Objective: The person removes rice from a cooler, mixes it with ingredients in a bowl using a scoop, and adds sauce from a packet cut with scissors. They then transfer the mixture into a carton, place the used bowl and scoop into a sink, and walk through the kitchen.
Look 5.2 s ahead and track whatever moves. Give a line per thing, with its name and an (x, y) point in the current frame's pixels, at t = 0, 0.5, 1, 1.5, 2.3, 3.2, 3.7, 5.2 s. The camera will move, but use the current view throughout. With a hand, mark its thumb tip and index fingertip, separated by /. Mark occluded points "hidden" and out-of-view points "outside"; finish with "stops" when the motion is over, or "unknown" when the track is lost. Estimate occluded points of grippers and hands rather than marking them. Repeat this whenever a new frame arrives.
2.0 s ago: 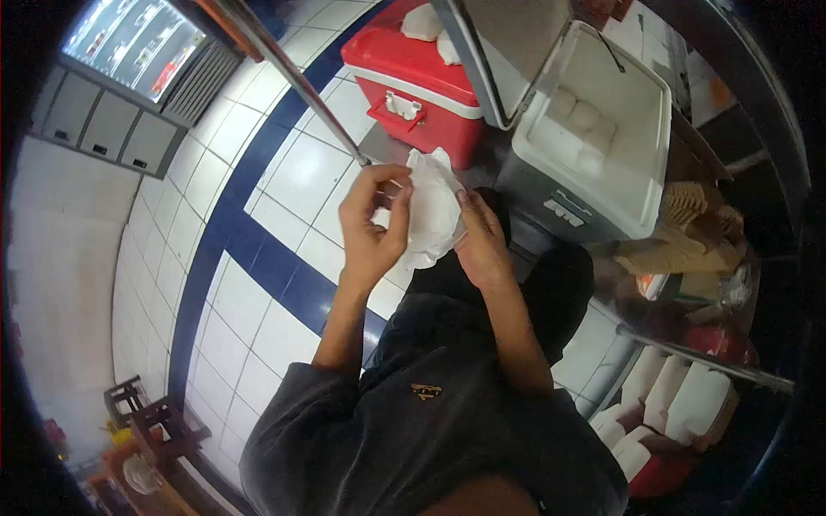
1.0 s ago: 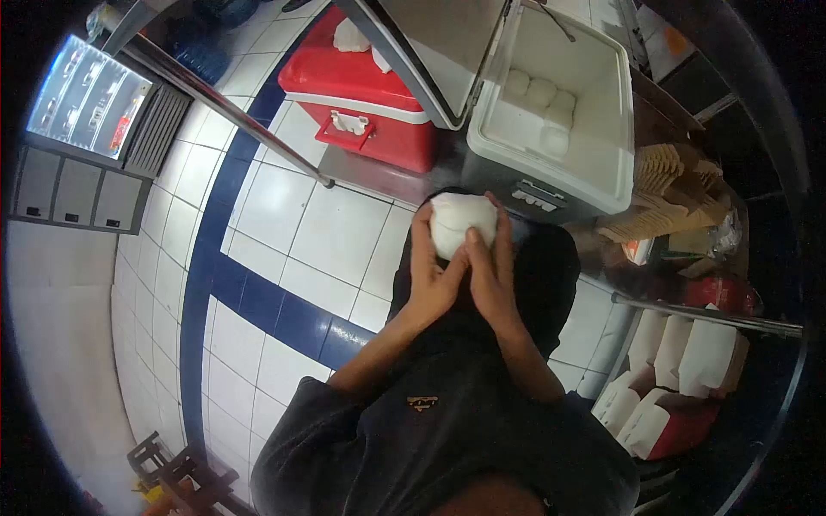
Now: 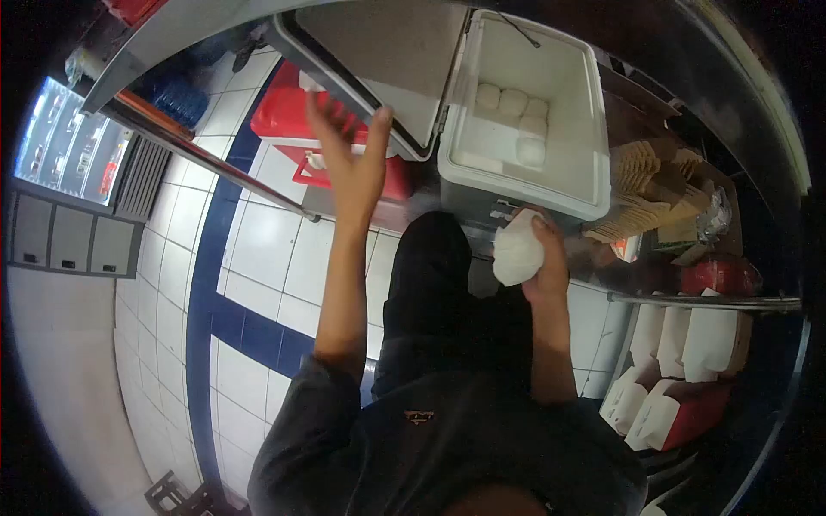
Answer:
paper-wrapped rice portion: (519, 250) (568, 214) (585, 241) (564, 119) (560, 120) (560, 120) (560, 120) hidden
paper-wrapped rice portion: (310, 81) (310, 81) (310, 81) (326, 68) hidden hidden (548, 67) hidden
paper-wrapped rice portion: (355, 86) (355, 86) (355, 86) (355, 86) hidden (504, 103) (504, 103) hidden
gray cooler lid: (377, 71) (531, 90) (513, 131) stops
red cooler lid: (287, 108) (287, 108) (287, 108) (287, 108) (287, 108) (335, 87) hidden (411, 166)
left hand: (377, 108)/(326, 92) (431, 107)/(408, 52) (375, 104)/(362, 48) (350, 79)/(350, 47) (347, 99)/(364, 70) (417, 90)/(409, 53) (252, 17)/(239, 5) (415, 118)/(402, 99)
right hand: (532, 221)/(517, 205) (588, 196)/(590, 127) (605, 207)/(581, 200) (572, 88)/(587, 92) unknown

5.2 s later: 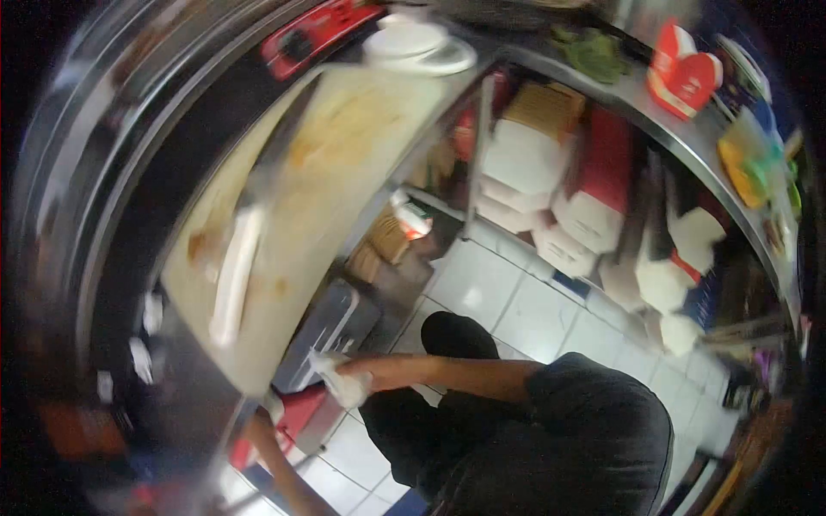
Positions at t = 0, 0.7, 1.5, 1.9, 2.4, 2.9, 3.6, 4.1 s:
white rice ball: (348, 383) (727, 287) (787, 145) (775, 121) hidden hidden (727, 61) (719, 108)
white paper wrapper: (341, 378) (764, 244) hidden hidden hidden hidden (777, 145) (792, 183)
clear plastic mixing bowl: hidden (769, 143) (769, 143) (769, 143) (766, 143) (760, 138) (755, 72) (742, 109)
teal plastic scoop: hidden (762, 166) (762, 166) (762, 166) (762, 166) (762, 166) (761, 91) (747, 131)
left hand: (259, 401)/(247, 401) (734, 237)/(716, 260) unknown

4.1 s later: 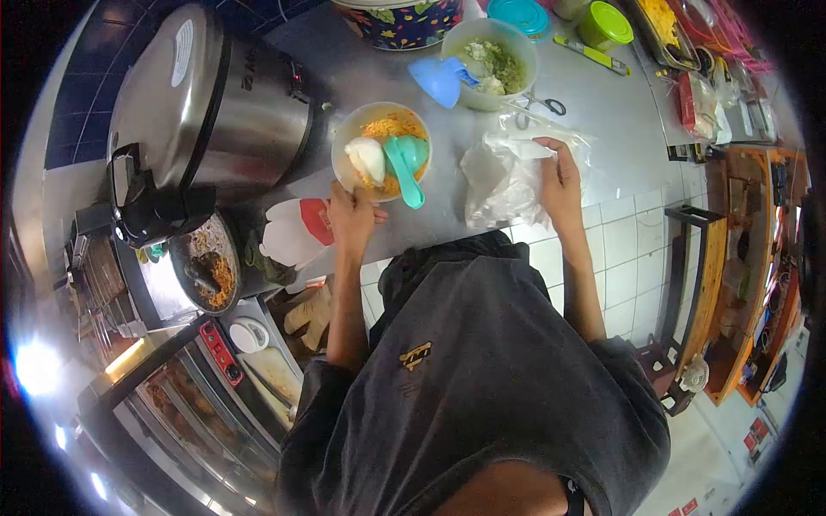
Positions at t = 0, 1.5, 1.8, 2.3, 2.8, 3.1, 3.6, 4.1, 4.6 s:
white paper wrapper: (503, 178) (564, 15) (558, 29) (492, 5) stops
left hand: (360, 182)/(355, 183) outside outside unknown
right hand: (546, 155)/(537, 145) (656, 36)/(642, 17) (634, 11)/outside outside outside outside outside outside outside

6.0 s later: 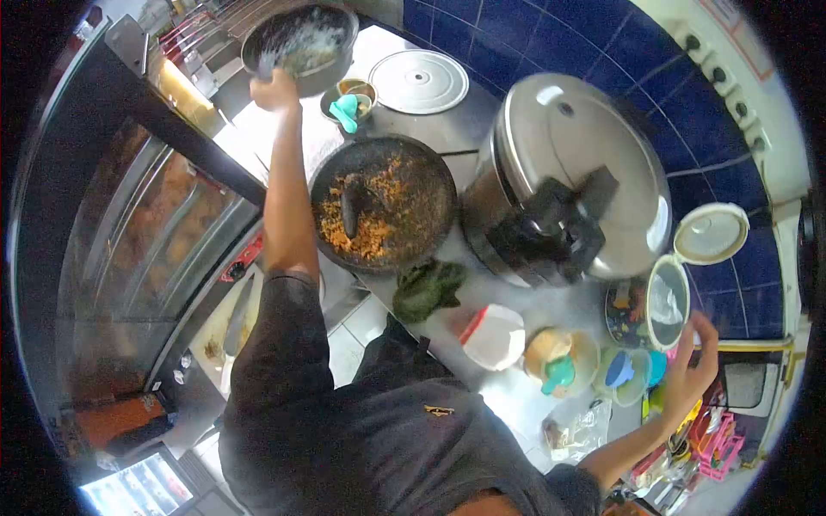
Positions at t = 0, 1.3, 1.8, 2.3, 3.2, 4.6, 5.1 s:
white rice ball: (549, 348) (549, 348) (549, 348) (549, 348) (549, 348) (549, 348) (567, 355)
teal plastic scoop: (559, 374) (559, 374) (559, 374) (559, 374) (564, 370) (552, 357) (574, 353)
dark rice cooker inner pot: (301, 46) (275, 116) stops
small metal bowl with teal spoon: (348, 103) (281, 74) (293, 103) (572, 248) hidden hidden hidden
left hand: (275, 69)/(270, 71) (274, 87)/(275, 97) (278, 92)/(280, 100) (581, 372)/(586, 355) (564, 367)/(569, 359) (544, 380)/(543, 363) (556, 357)/(556, 350)
right hand: (691, 327)/(698, 314) (640, 295)/(647, 280) (657, 367)/(662, 363) (596, 387)/(600, 390) (590, 384)/(596, 371) (581, 385)/(572, 393) (590, 373)/(587, 378)

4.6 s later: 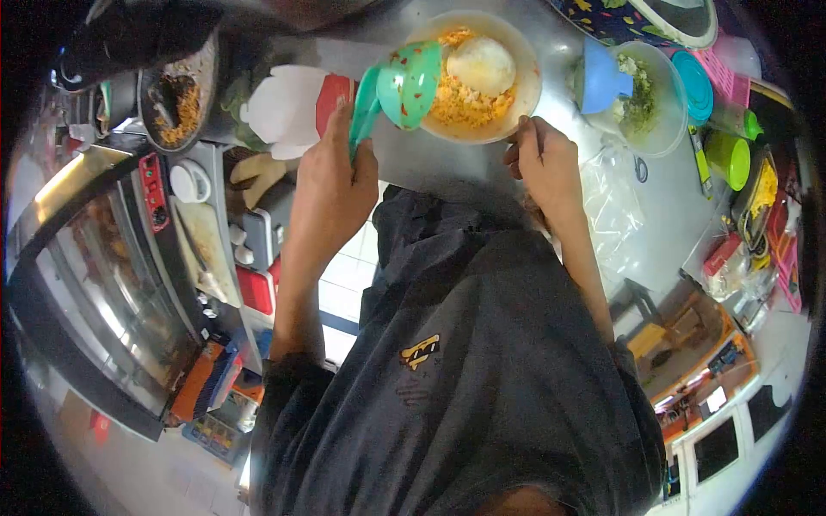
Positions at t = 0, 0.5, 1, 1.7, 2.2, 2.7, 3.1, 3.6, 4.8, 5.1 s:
white rice ball: (481, 66) (491, 73) (492, 93) (486, 89) (458, 58) (455, 43) (477, 71) (464, 45) hidden hidden
clear plastic mixing bowl: (470, 77) (483, 87) (476, 85) (467, 90) (464, 90) (452, 75) (456, 72) (455, 71) (446, 73) (442, 80)
teal plastic scoop: (400, 88) (468, 65) (471, 69) (473, 63) (481, 97) (475, 73) (465, 36) (470, 85) (456, 46) (452, 81)
left hand: (363, 139)/(358, 110) (407, 85)/(402, 72) (422, 86)/(416, 77) (424, 75)/(425, 56) (444, 93)/(432, 90) (436, 88)/(433, 69) (412, 60)/(421, 27) (413, 94)/(422, 67) (408, 66)/(417, 29) (405, 93)/(403, 72)
right hand: (520, 120)/(515, 138) (529, 92)/(537, 104) (530, 89)/(532, 99) (532, 89)/(537, 95) (527, 91)/(534, 97) (519, 89)/(527, 91) (523, 86)/(530, 91) (523, 81)/(526, 88) (516, 83)/(521, 89) (512, 80)/(517, 89)

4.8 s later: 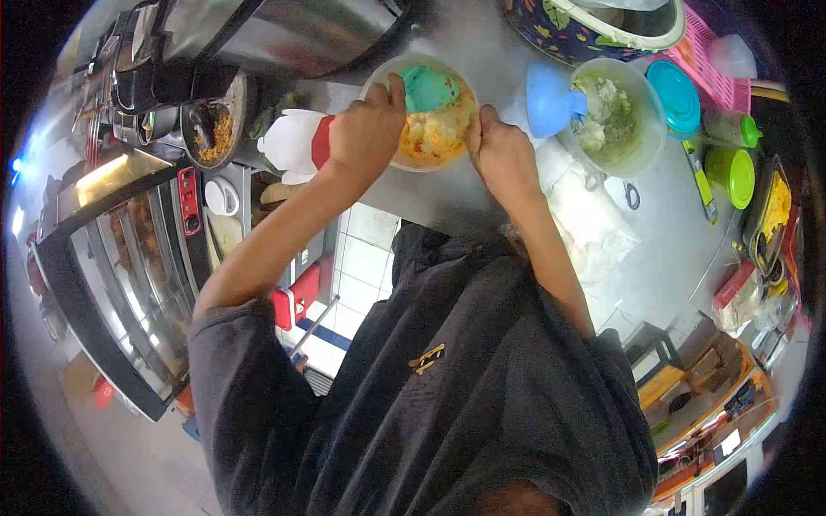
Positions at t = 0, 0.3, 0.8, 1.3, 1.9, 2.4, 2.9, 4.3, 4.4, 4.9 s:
clear plastic mixing bowl: (421, 114) (418, 120) (416, 123) (420, 121) (408, 141) (411, 139) (408, 140) (412, 129) (413, 127) (403, 146)
teal plastic scoop: (426, 89) (423, 120) (431, 115) (423, 93) (420, 141) (405, 142) (418, 146) (409, 105) (407, 101) (414, 148)
left hand: (381, 110)/(387, 78) (378, 133)/(377, 115) (395, 122)/(387, 116) (374, 114)/(390, 77) (377, 134)/(394, 120) (361, 144)/(370, 125) (374, 137)/(382, 120) (371, 131)/(376, 104) (370, 124)/(378, 90) (376, 139)/(390, 126)
right hand: (474, 117)/(483, 122) (471, 114)/(480, 122) (467, 118)/(477, 124) (473, 122)/(483, 129) (454, 131)/(466, 133) (459, 131)/(471, 134) (458, 130)/(470, 133) (458, 132)/(469, 135) (464, 129)/(473, 135) (455, 126)/(462, 132)

